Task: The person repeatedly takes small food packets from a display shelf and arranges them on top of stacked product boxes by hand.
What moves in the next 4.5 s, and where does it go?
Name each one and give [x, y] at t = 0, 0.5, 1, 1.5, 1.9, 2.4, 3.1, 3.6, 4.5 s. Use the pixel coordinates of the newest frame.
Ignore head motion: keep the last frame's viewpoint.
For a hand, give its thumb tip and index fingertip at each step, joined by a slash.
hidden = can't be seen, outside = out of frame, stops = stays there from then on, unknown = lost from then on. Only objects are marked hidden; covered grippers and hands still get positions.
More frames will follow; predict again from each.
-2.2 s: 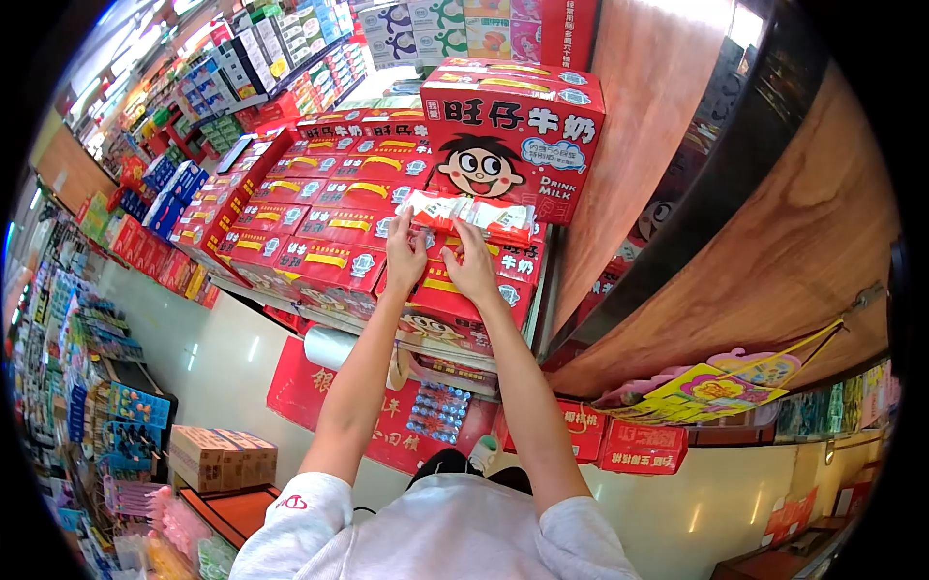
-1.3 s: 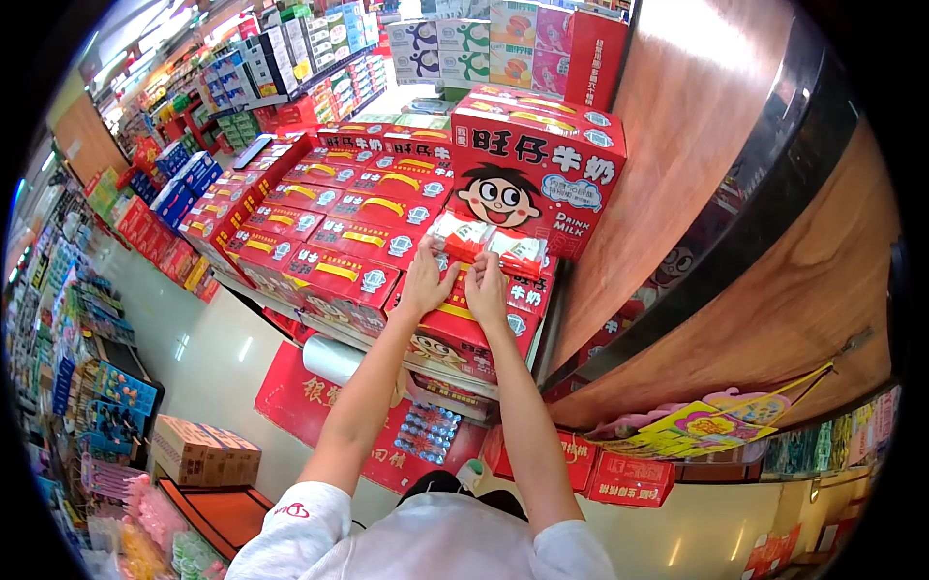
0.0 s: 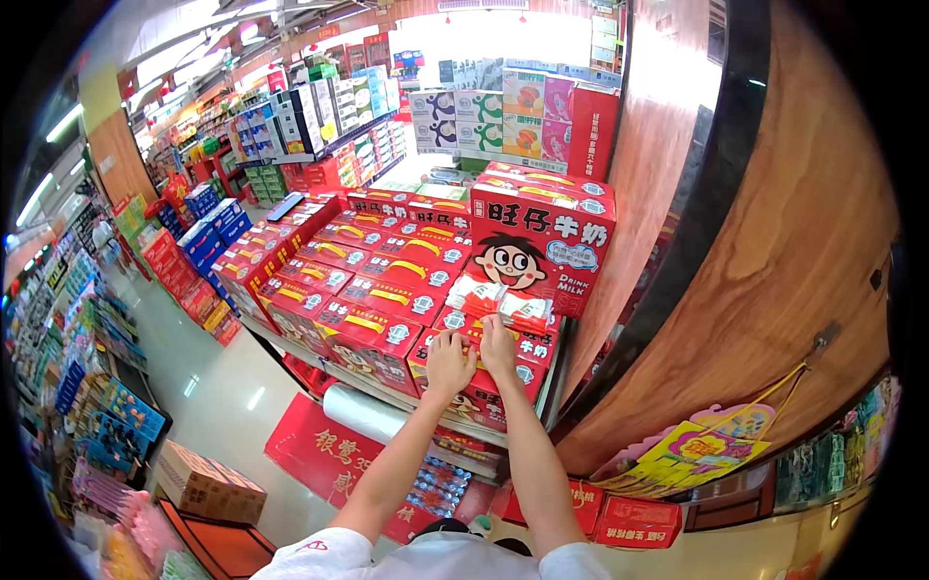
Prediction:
left hand: [471, 350]/[462, 341] [467, 346]/[462, 343] [474, 346]/[465, 346] [503, 460]/[500, 442] outside outside unknown
right hand: [484, 320]/[484, 320] [474, 361]/[483, 343] [478, 443]/[489, 422] outside/[534, 578] outside outside unknown

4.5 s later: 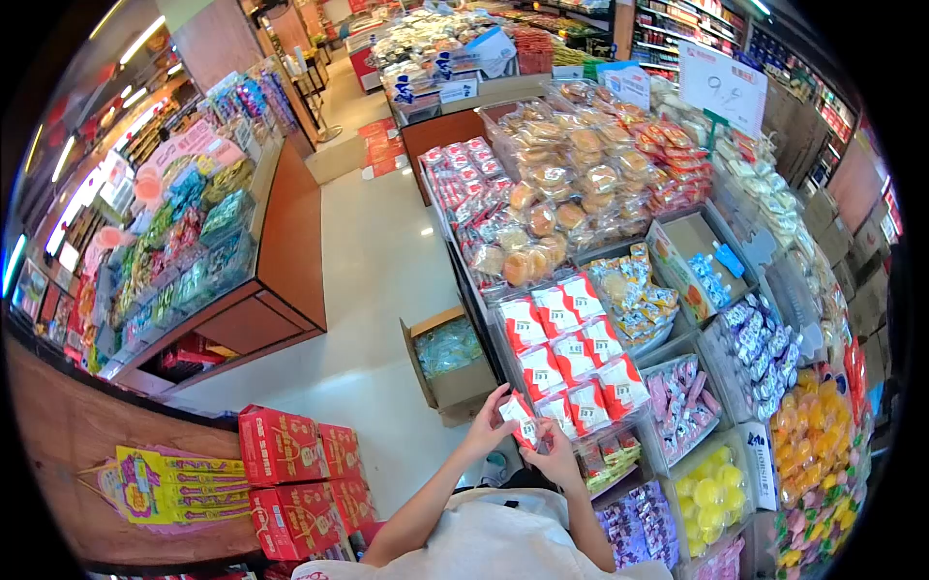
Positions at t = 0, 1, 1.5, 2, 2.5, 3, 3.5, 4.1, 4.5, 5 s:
red and white snack packet: [520, 420] [410, 488] [377, 521] [333, 558] [309, 563] [277, 563] outside outside outside outside
left hand: [517, 422]/[504, 384] [386, 492]/[383, 472] [342, 523]/[353, 511] [308, 564]/[314, 555] [290, 576]/[298, 565] outside/[267, 570] outside outside outside outside
right hand: [521, 451]/[539, 438] [412, 511]/[416, 488] [374, 547]/[376, 527] [334, 578]/[327, 560] [309, 577]/[297, 559] [277, 570]/[260, 555] outside outside outside [171, 579]/[170, 577]

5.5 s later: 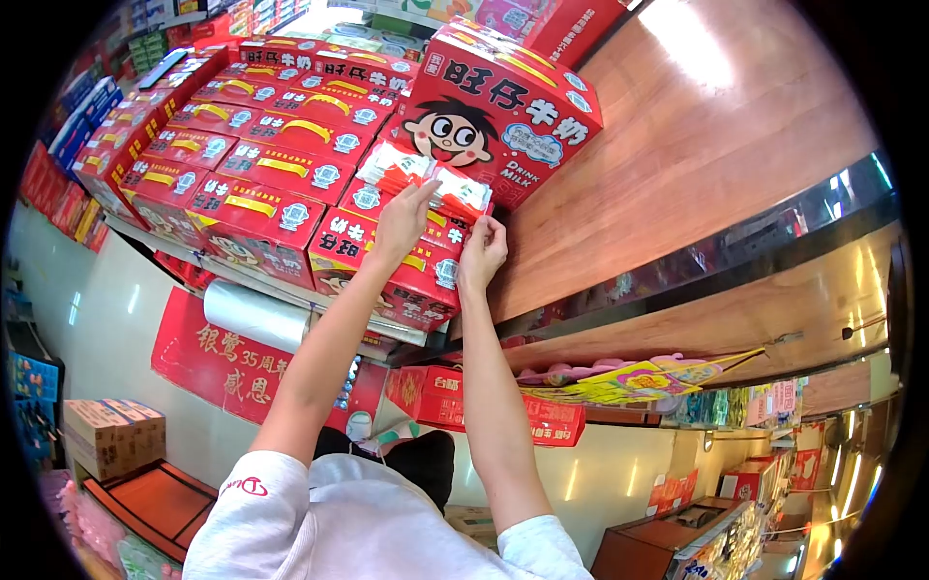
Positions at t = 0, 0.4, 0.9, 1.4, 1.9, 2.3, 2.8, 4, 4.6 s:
left hand: [430, 194]/[436, 178] [432, 198]/[436, 179] [433, 195]/[435, 180] [442, 202]/[438, 195] [446, 204]/[440, 198] [441, 199]/[433, 211] [464, 257]/[441, 267] [465, 267]/[451, 267] [486, 442]/[484, 442]
right hand: [482, 218]/[478, 220] [483, 217]/[479, 220] [484, 217]/[484, 219] [481, 216]/[483, 221] [457, 219]/[464, 209] [449, 237]/[454, 230] [440, 272]/[449, 262] [438, 304]/[456, 284] [468, 482]/[468, 476]

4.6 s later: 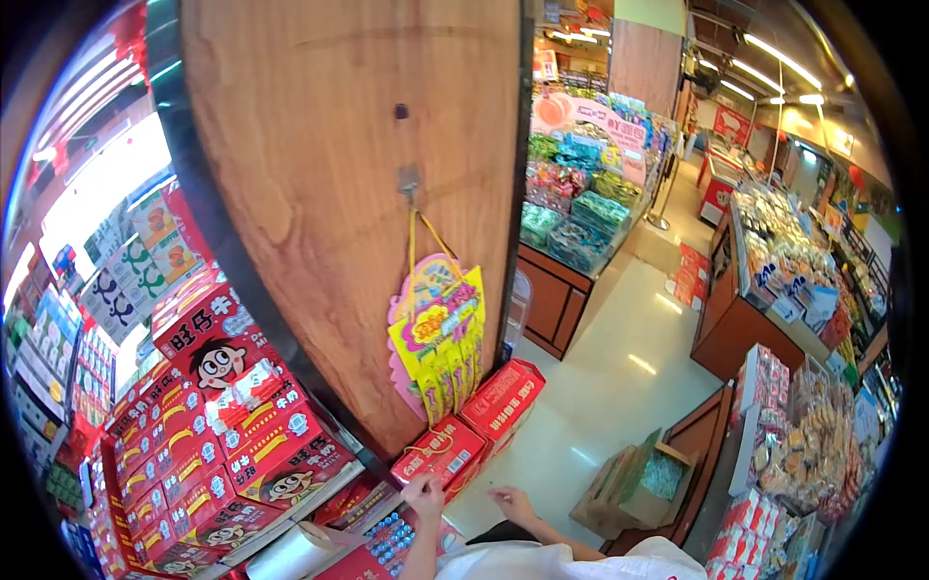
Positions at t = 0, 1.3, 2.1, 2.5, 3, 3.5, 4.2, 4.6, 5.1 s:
red and white snack packet: hidden [735, 542] [735, 542] [735, 542] [738, 549] [739, 535] [672, 488] [611, 489] [548, 493]
left hand: [426, 473]/[429, 474] [688, 515]/[687, 511] [726, 558]/[736, 547] [726, 560]/[735, 548] [724, 562]/[737, 549] [726, 525]/[725, 525] [661, 480]/[661, 487] [592, 489]/[594, 494] [527, 491]/[528, 496]
right hand: [491, 497]/[488, 494] [719, 516]/[719, 512] [718, 560]/[725, 562] [728, 554]/[723, 556] [737, 564]/[734, 563] [750, 547]/[747, 545] [692, 482]/[689, 487] [628, 478]/[621, 480] [568, 491]/[563, 490]

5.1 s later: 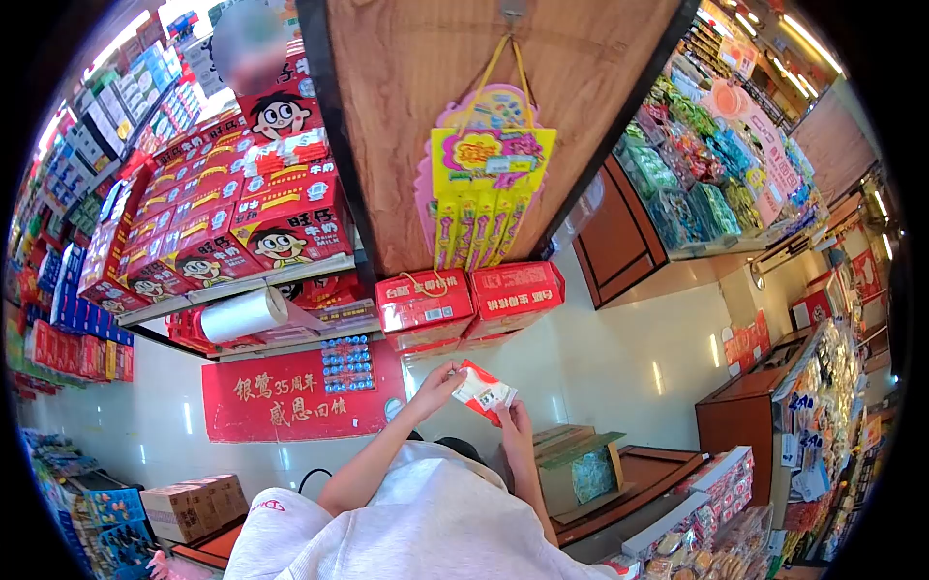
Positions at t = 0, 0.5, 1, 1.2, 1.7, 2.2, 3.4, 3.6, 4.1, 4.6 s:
red and white snack packet: [483, 393] [427, 356] [408, 338] [408, 337] [403, 329] [364, 322] [254, 157] stops
left hand: [465, 374]/[465, 380] [403, 333]/[413, 344] [383, 334]/[395, 338] [381, 333]/[394, 337] [374, 327]/[387, 327] [340, 313]/[345, 324] [242, 178]/[233, 163] stops
right hand: [500, 404]/[497, 401] [445, 358]/[440, 356] [432, 315]/[418, 320] [429, 310]/[415, 317] [421, 312]/[420, 328] [381, 320]/[385, 330] [264, 167]/[272, 163] [263, 164]/[266, 168] [260, 165]/[267, 164] [257, 171]/[266, 163]

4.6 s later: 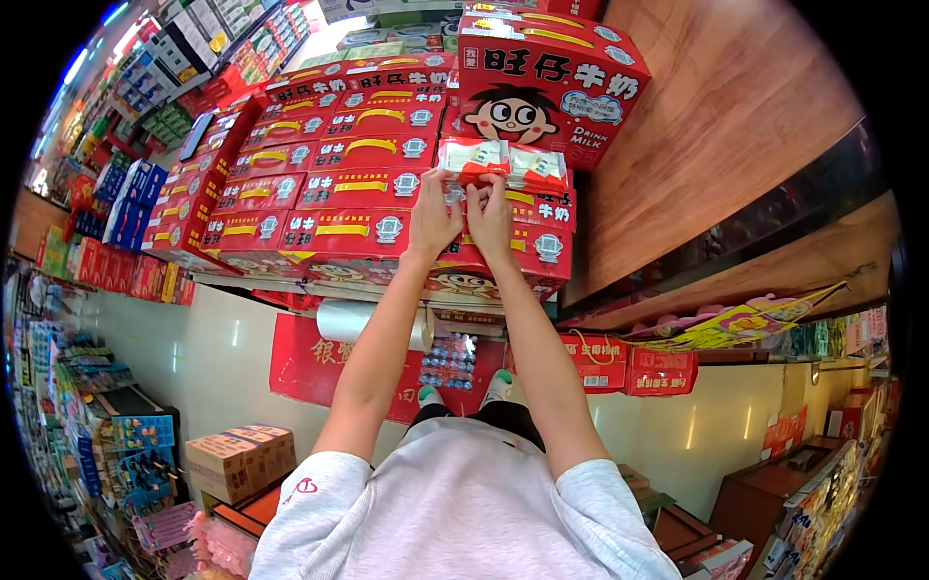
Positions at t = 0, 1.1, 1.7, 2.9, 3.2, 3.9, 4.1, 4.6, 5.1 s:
left hand: [455, 200]/[450, 173] [458, 199]/[453, 158] [460, 201]/[455, 157] [464, 196]/[457, 160] [464, 196]/[457, 161] [457, 216]/[440, 187] [450, 235]/[430, 212] [410, 333]/[392, 318] [438, 357]/[429, 342]
right hand: [470, 188]/[482, 179] [461, 196]/[491, 160] [457, 199]/[483, 164] [457, 196]/[486, 158] [457, 197]/[486, 158] [459, 194]/[469, 180] [452, 196]/[454, 197] [439, 312]/[432, 304] [466, 394]/[462, 386]

